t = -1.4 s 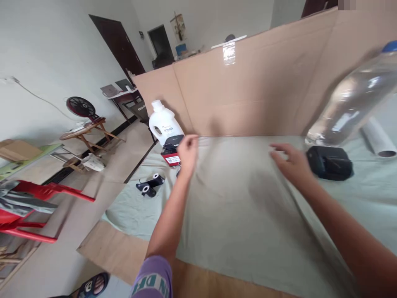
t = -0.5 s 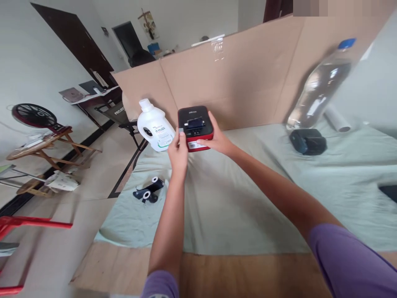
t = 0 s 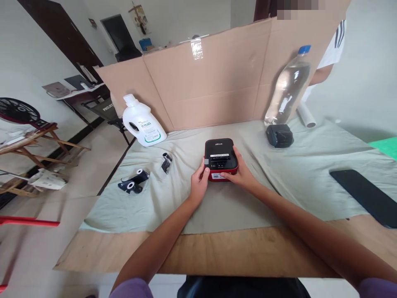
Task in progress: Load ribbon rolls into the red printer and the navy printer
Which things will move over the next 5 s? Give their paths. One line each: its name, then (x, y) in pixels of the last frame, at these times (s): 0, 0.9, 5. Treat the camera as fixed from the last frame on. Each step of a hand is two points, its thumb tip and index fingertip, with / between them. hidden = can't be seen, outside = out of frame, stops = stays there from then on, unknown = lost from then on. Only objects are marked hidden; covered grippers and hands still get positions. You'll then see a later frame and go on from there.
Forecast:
black ribbon roll with white core: (167, 161) (167, 161) (218, 152)
right hand: (220, 174)/(234, 145) (235, 153)/(227, 147) (223, 151)/(217, 150)

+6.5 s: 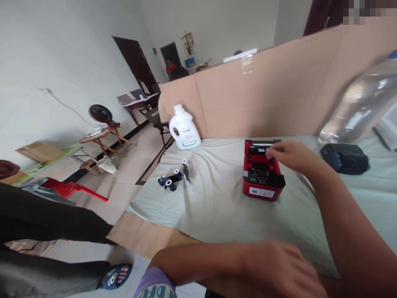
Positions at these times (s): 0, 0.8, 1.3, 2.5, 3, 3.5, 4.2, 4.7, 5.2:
red printer with black lid: (262, 176) (264, 178) (263, 178) (261, 173) (196, 143) (190, 149) stops
navy printer: (344, 159) (344, 159) (344, 159) (344, 159) (344, 159) (344, 159) (334, 159) (255, 174) (256, 176)
right hand: (268, 152)/(266, 157) (279, 152)/(275, 151) (280, 155)/(275, 146) (263, 186)/(274, 163) unknown

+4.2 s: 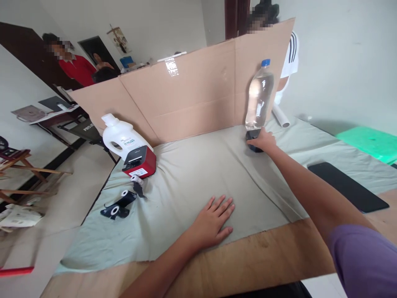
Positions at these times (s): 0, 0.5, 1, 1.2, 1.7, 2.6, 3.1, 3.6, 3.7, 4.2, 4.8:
navy printer: (254, 140) (204, 169) (206, 170) (206, 170) (206, 169) (206, 167) (206, 169) (205, 167) (205, 167) (205, 167) (201, 161)
black ribbon roll with white core: (136, 184) (136, 184) (136, 184) (136, 184) (136, 184) (136, 184) (136, 184) (136, 185) (136, 186) (135, 187) (167, 174)
black ribbon roll with white core: hidden hidden hidden hidden hidden (205, 162) (205, 159) (156, 186) stops
left hand: (231, 231)/(235, 206) (233, 232)/(236, 210) (195, 169)/(195, 165) (197, 168)/(197, 166) (197, 169)/(198, 168) (197, 154)/(196, 158) (202, 161)/(203, 158) (159, 178)/(155, 178) (158, 181)/(154, 181) (137, 178)/(133, 179) (208, 171)/(207, 165)
right hand: (246, 142)/(260, 132) (195, 174)/(206, 152) (215, 163)/(213, 158) (215, 165)/(213, 160) (215, 165)/(214, 161) (215, 165)/(213, 160) (214, 165)/(213, 160) (215, 165)/(214, 160) (215, 165)/(214, 160) (215, 165)/(213, 161) (202, 169)/(201, 164)

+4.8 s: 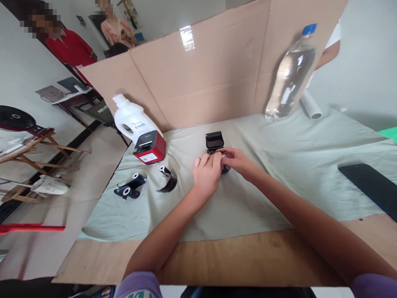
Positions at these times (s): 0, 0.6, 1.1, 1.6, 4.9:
red printer with black lid: (150, 147) (150, 147) (150, 147) (150, 147) (216, 153)
navy printer: (216, 150) (216, 150) (215, 152) (215, 156) (282, 135)
black ribbon roll with white core: (176, 162) (215, 150) (215, 154) hidden hidden
left hand: (221, 162)/(221, 156) (222, 178)/(225, 163) (218, 172)/(224, 166) (218, 172)/(224, 167) (205, 162)/(202, 153)
right hand: (215, 159)/(213, 155) (217, 148)/(213, 146) (216, 142)/(216, 134) (217, 152)/(214, 148) unknown

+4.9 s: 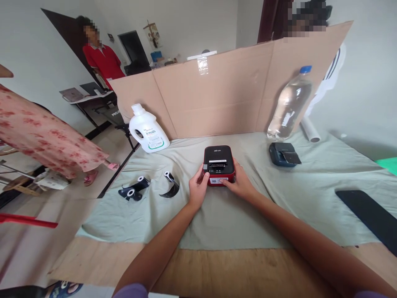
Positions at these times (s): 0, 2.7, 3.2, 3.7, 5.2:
black ribbon roll with white core: (170, 181) (170, 181) (176, 170) (211, 157) (217, 155)

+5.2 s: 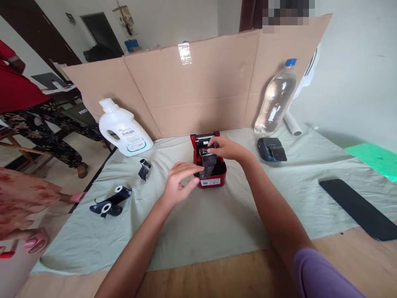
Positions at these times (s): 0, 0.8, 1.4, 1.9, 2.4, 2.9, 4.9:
red printer with black lid: (210, 164) (210, 164) (210, 164) (209, 166) (209, 165) (208, 166) (131, 160)
black ribbon roll with white core: (207, 156) (204, 153) (207, 164) (207, 167) hidden hidden hidden
left hand: (200, 176)/(204, 171) (202, 145)/(206, 150) (210, 185)/(211, 174) (206, 181)/(206, 183) (192, 164)/(193, 154) (193, 162)/(194, 156) (120, 161)/(126, 160)
right hand: (209, 150)/(208, 149) (212, 153)/(206, 148) (214, 157)/(213, 159) (219, 144)/(216, 142) (221, 159)/(221, 146) (222, 159)/(220, 149) (133, 171)/(138, 147)

